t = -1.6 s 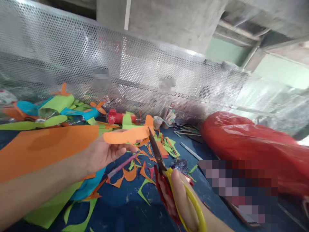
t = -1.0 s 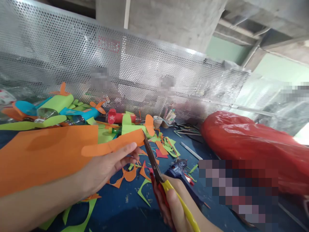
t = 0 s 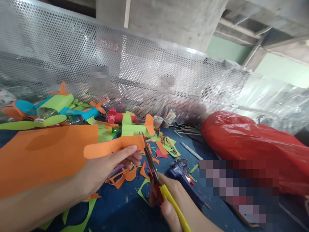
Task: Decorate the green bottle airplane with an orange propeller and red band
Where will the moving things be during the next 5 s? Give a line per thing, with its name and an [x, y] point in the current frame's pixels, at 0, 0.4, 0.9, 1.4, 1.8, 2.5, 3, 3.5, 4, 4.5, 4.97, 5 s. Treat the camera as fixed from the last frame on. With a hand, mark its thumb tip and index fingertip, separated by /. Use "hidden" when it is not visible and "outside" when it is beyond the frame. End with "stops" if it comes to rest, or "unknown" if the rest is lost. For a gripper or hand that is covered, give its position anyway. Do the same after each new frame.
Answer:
orange paper propeller: [114, 146] [114, 147] [114, 146] [114, 143] [115, 138] [119, 129] [123, 125] [126, 123] [127, 123] [127, 123] [130, 130] [130, 130]
left hand: [134, 146]/[137, 155] [134, 148]/[137, 156] [134, 148]/[137, 157] [136, 145]/[137, 157] [136, 145]/[135, 157] [134, 142]/[130, 153] [133, 140]/[129, 149] [132, 138]/[129, 147] [132, 138]/[130, 145] [133, 137]/[131, 147] [138, 144]/[134, 156] [139, 144]/[135, 156]
right hand: [160, 207]/[155, 199] [161, 199]/[154, 197] [163, 196]/[157, 199] [160, 194]/[159, 198] [160, 196]/[160, 201] [160, 195]/[157, 200] [160, 195]/[156, 201] [160, 194]/[154, 199] [160, 193]/[157, 201] [159, 200]/[156, 203] [162, 202]/[156, 203] [161, 202]/[156, 203]

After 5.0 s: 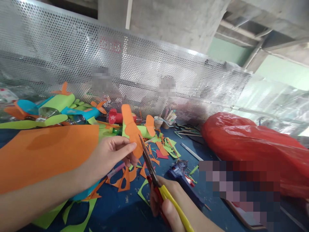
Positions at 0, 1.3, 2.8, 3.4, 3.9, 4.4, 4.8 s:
orange paper propeller: [131, 130] [131, 130] [133, 139] stops
left hand: [139, 144]/[135, 157] [139, 145]/[135, 157] [139, 145]/[140, 153] [140, 145]/[140, 153] [139, 144]/[141, 153] [137, 142]/[139, 151] [135, 137]/[136, 148]

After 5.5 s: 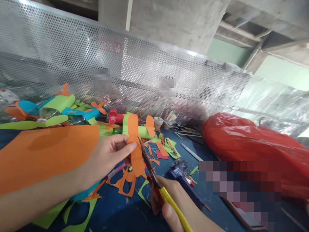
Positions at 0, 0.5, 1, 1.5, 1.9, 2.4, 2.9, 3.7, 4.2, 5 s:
orange paper propeller: [135, 144] [136, 146] [136, 146] [135, 146] [135, 146] [134, 147] [137, 152] [138, 152] [138, 151] [135, 150]
left hand: [138, 144]/[137, 152] [138, 146]/[138, 156] [137, 146]/[136, 158] [138, 146]/[134, 158] [139, 147]/[138, 157] [139, 145]/[139, 152] [142, 150]/[142, 160] [144, 150]/[144, 165] [145, 151]/[144, 165] [138, 147]/[139, 156]
right hand: [162, 209]/[156, 202] [163, 209]/[158, 203] [164, 209]/[158, 203] [164, 207]/[159, 203] [163, 209]/[159, 203] [162, 209]/[158, 204] [164, 206]/[157, 205] [165, 202]/[156, 206] [164, 193]/[158, 206] [161, 197]/[159, 205]

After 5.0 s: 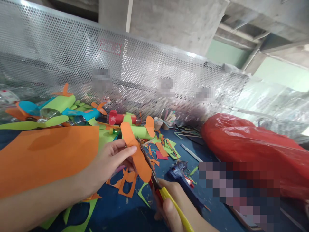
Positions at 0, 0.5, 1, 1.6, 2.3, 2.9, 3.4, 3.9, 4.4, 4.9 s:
orange paper propeller: [135, 150] [133, 149] [131, 150] [125, 153] [125, 153] [141, 187] [146, 183] [143, 191] [139, 188] [139, 203]
yellow and red scissors: [159, 188] [157, 173] [143, 177] [156, 172] [146, 184] [148, 194] stops
green bottle airplane: [137, 131] [137, 131] [137, 131] [137, 131] [137, 131] [137, 131] [134, 132] [145, 134] [155, 149] [155, 153]
left hand: [138, 148]/[139, 156] [137, 145]/[137, 148] [134, 141]/[136, 148] [130, 147]/[130, 152] [129, 148]/[127, 153] [144, 170]/[138, 183] [113, 134]/[118, 128] [134, 139]/[130, 135] [143, 174]/[147, 164] [143, 179]/[152, 172]
right hand: [160, 197]/[159, 205] [146, 172]/[147, 185] [143, 197]/[139, 189] [150, 175]/[152, 178] [147, 192]/[154, 189] [147, 174]/[146, 174] [152, 181]/[143, 178] [149, 189]/[142, 186] [146, 188]/[147, 188] [145, 199]/[148, 207]

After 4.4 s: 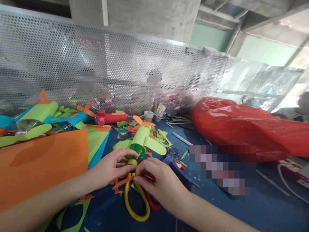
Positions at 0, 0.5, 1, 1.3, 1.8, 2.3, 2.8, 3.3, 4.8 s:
orange paper propeller: [129, 180] [129, 194] [146, 194] [171, 182] [171, 197] [184, 188] [177, 212] [165, 224] [169, 217]
blue hot glue gun: [175, 168] [175, 168] [175, 168] [175, 168] [175, 168] [175, 168] [175, 168] [175, 168] [221, 209]
left hand: [134, 167]/[137, 157] [135, 171]/[143, 163] [134, 171]/[143, 162] [134, 171]/[142, 162] [135, 172]/[142, 163] [135, 172]/[142, 163] [135, 173]/[141, 163] [135, 173]/[141, 163] [152, 219]/[162, 201]
right hand: [136, 179]/[137, 179] [134, 189]/[138, 195] [153, 207]/[148, 204] [174, 174]/[174, 176] [173, 212]/[161, 183] [182, 180]/[168, 173] [178, 203]/[174, 203] [172, 224]/[166, 225] [218, 223]/[208, 209]

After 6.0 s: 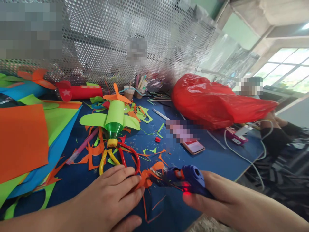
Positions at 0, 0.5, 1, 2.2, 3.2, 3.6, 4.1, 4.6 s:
green bottle airplane: [115, 117] [115, 117] [115, 117] [118, 115] [121, 109] stops
blue hot glue gun: [186, 179] [184, 179] hidden [167, 132] [159, 145] [150, 156] [149, 156] [145, 157]
left hand: [137, 219]/[147, 191] [139, 218]/[148, 190] [141, 215]/[147, 190] [116, 139]/[125, 131] [124, 130]/[127, 119] [124, 130]/[129, 119] stops

